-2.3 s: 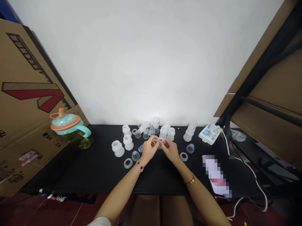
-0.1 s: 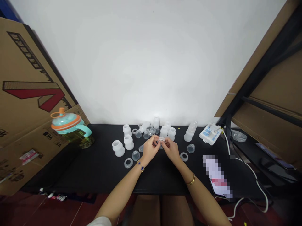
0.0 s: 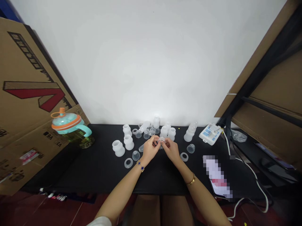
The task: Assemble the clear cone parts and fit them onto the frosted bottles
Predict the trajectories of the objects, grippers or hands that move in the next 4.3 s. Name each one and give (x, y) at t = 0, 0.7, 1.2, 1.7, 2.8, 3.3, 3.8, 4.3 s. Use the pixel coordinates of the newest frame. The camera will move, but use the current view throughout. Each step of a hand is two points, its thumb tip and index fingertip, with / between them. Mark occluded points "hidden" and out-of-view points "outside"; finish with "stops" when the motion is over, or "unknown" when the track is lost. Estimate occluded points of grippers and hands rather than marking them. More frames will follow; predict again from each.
left hand: (160, 141)/(160, 139) (160, 142)/(159, 141) (160, 141)/(160, 141) (160, 142)/(159, 143) (160, 142)/(160, 142) (158, 141)/(159, 141) (157, 142)/(156, 142) (156, 142)/(155, 143)

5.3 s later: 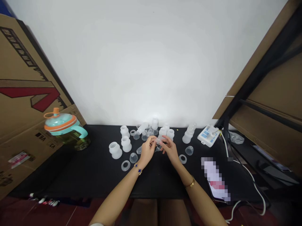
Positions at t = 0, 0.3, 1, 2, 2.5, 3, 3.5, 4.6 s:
left hand: (156, 140)/(157, 139) (157, 141)/(157, 140) (157, 141)/(158, 137) (161, 145)/(160, 138) stops
right hand: (160, 142)/(161, 136) (161, 141)/(159, 139) (162, 141)/(162, 140) (163, 141)/(162, 138) (171, 137)/(175, 131) (168, 137)/(173, 132) (168, 137)/(173, 131) (171, 136)/(171, 134)

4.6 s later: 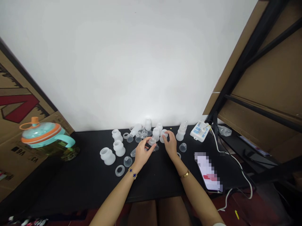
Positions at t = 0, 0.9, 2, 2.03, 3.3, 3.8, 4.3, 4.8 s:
clear nipple cone with collar ring: (151, 141) (151, 140) (153, 141) (153, 141) (157, 139) (158, 139) (162, 136) (159, 137)
frosted bottle: (163, 136) (152, 157) (152, 157) (152, 157) (153, 154) stops
left hand: (155, 144)/(152, 138) (152, 141)/(152, 138) (154, 142)/(154, 139) (154, 142)/(154, 139) (158, 145)/(160, 143) (158, 146)/(160, 142) (157, 145)/(157, 142) (159, 147)/(156, 146)
right hand: (164, 135)/(164, 133) (155, 142)/(156, 142) (152, 146)/(153, 136) (152, 147)/(153, 136) (157, 142)/(157, 134) (158, 141)/(158, 134) (165, 134)/(163, 130) (162, 136)/(163, 128)

